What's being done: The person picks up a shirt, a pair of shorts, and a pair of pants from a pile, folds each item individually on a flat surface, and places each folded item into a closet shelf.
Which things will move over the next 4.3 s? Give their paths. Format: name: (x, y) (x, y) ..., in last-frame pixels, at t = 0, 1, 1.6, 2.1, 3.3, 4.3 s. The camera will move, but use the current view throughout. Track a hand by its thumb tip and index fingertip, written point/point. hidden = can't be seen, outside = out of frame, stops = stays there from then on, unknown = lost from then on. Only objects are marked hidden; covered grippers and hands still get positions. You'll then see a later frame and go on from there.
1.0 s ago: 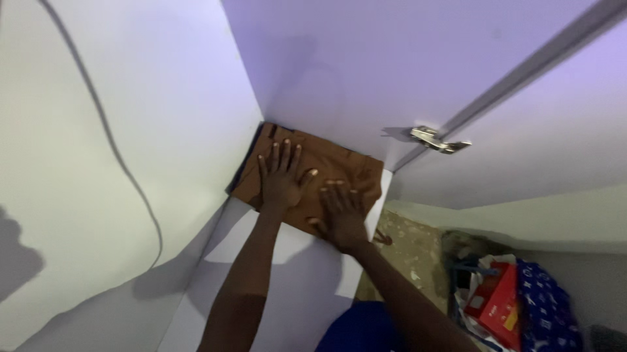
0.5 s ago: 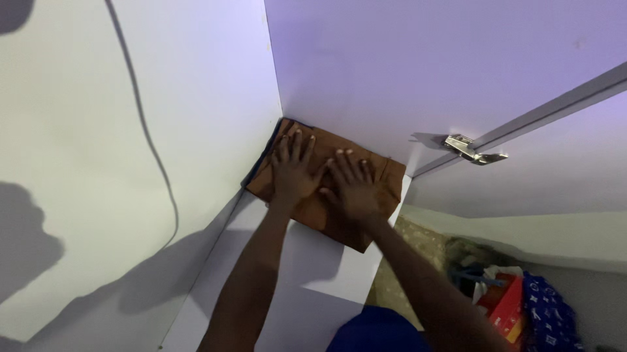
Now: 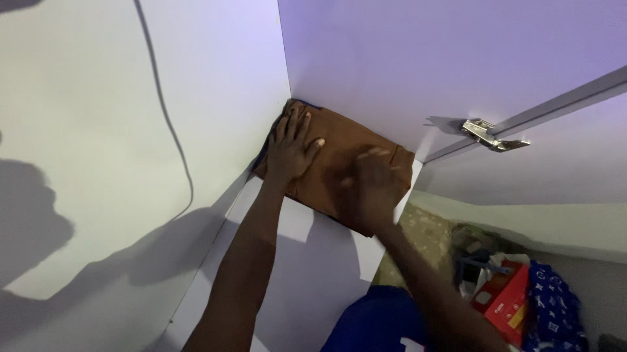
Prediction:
folded brown shorts: (336, 166) (325, 152) (325, 152) (325, 152) hidden hidden
left hand: (322, 142)/(308, 113) (267, 249)/(242, 238) outside outside unknown
right hand: (346, 186)/(361, 164) (349, 255)/(353, 224) (379, 317)/(363, 291) outside outside unknown

